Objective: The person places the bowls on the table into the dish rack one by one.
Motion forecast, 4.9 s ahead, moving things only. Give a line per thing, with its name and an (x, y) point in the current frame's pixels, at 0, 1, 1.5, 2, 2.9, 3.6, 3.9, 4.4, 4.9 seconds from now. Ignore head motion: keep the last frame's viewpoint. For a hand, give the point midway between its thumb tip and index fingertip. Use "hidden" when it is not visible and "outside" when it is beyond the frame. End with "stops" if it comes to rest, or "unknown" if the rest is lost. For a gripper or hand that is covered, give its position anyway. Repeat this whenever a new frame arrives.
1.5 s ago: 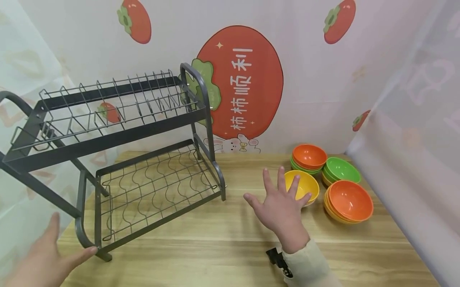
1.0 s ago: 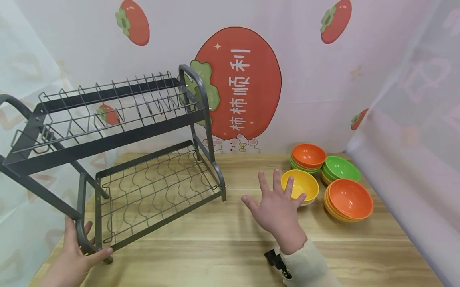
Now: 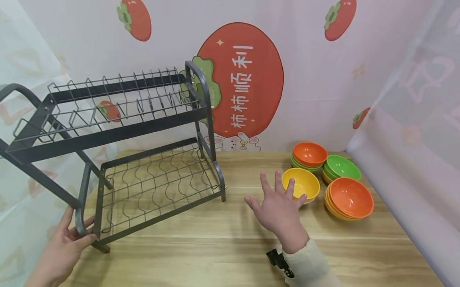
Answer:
dark gray two-tier dish rack: (129, 151) (161, 142) (182, 137) stops
left hand: (82, 218) (107, 192) (129, 185) (129, 185) (152, 176) (257, 170) (255, 169) (256, 170) (255, 175)

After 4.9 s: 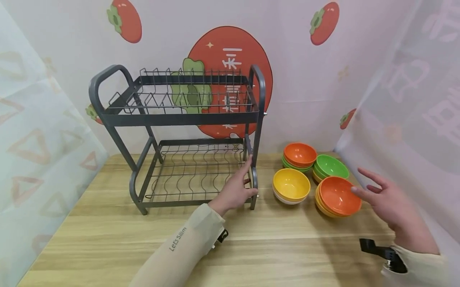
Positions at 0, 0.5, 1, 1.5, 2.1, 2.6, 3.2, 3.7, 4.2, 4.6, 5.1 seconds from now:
orange plastic bowl: (340, 196) (340, 196) (340, 196) (343, 197) (332, 184) (291, 184) (272, 187) (231, 169) (215, 158) (218, 152) (227, 151)
left hand: (255, 173) (255, 173) (256, 173) (255, 173) (255, 173) (267, 174) (265, 181) (224, 164) (211, 153) (219, 147) (232, 146)
right hand: (355, 178) (350, 196) (348, 199) (358, 197) (341, 184) (301, 182) (280, 186) (270, 170) (254, 172) (253, 175) (253, 175)

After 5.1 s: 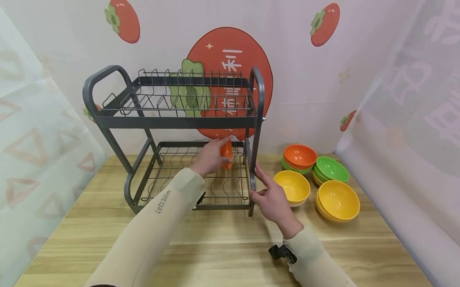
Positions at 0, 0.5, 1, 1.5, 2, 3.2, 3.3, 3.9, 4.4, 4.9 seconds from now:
left hand: (231, 148) (236, 149) (235, 147) (234, 146) (232, 148) (253, 176) stops
right hand: (252, 178) (252, 178) (252, 178) (252, 178) (252, 178) (264, 182) (275, 180) (332, 192) (350, 201) (348, 204)

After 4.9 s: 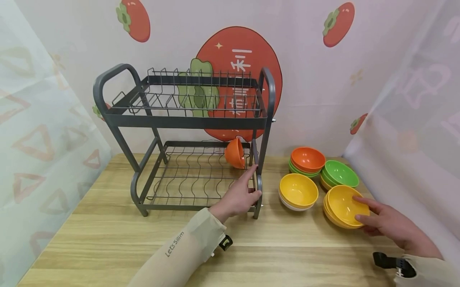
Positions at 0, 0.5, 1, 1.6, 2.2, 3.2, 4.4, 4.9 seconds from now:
yellow plastic bowl: (348, 206) (351, 207) (354, 205) (329, 196) (284, 193) (232, 176) (218, 153) (224, 152)
left hand: (260, 178) (260, 178) (260, 178) (260, 178) (259, 173) (227, 170) (225, 149) (230, 150)
right hand: (358, 209) (365, 208) (368, 204) (337, 195) (293, 193) (268, 180) (260, 177) (260, 177)

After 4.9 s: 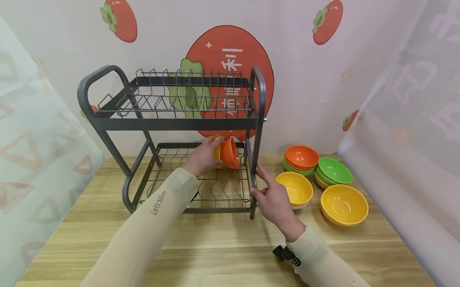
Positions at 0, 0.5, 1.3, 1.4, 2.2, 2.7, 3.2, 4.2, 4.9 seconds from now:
left hand: (223, 150) (224, 150) (223, 148) (222, 146) (253, 172) (256, 178) stops
right hand: (254, 177) (254, 176) (254, 176) (254, 176) (254, 177) (260, 182) (324, 190) (353, 206) (364, 197)

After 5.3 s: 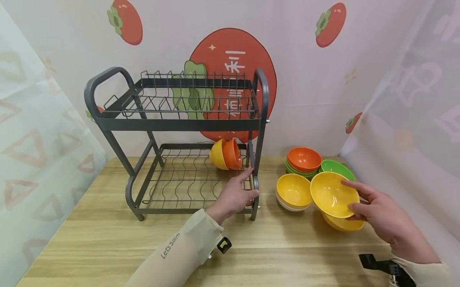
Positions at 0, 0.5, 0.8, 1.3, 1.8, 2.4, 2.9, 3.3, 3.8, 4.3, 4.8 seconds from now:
yellow plastic bowl: (335, 195) (279, 194) (264, 196) (217, 174) (193, 158) (205, 153) (211, 153) (210, 154) (208, 153) stops
left hand: (257, 180) (260, 184) (257, 190) (214, 169) (196, 153) (211, 150) (217, 151) (215, 150) (208, 142) (247, 166) (256, 179)
right hand: (344, 193) (289, 194) (274, 197) (261, 182) (257, 176) (256, 176) (257, 177) (256, 176) (256, 177) (257, 178) (271, 186)

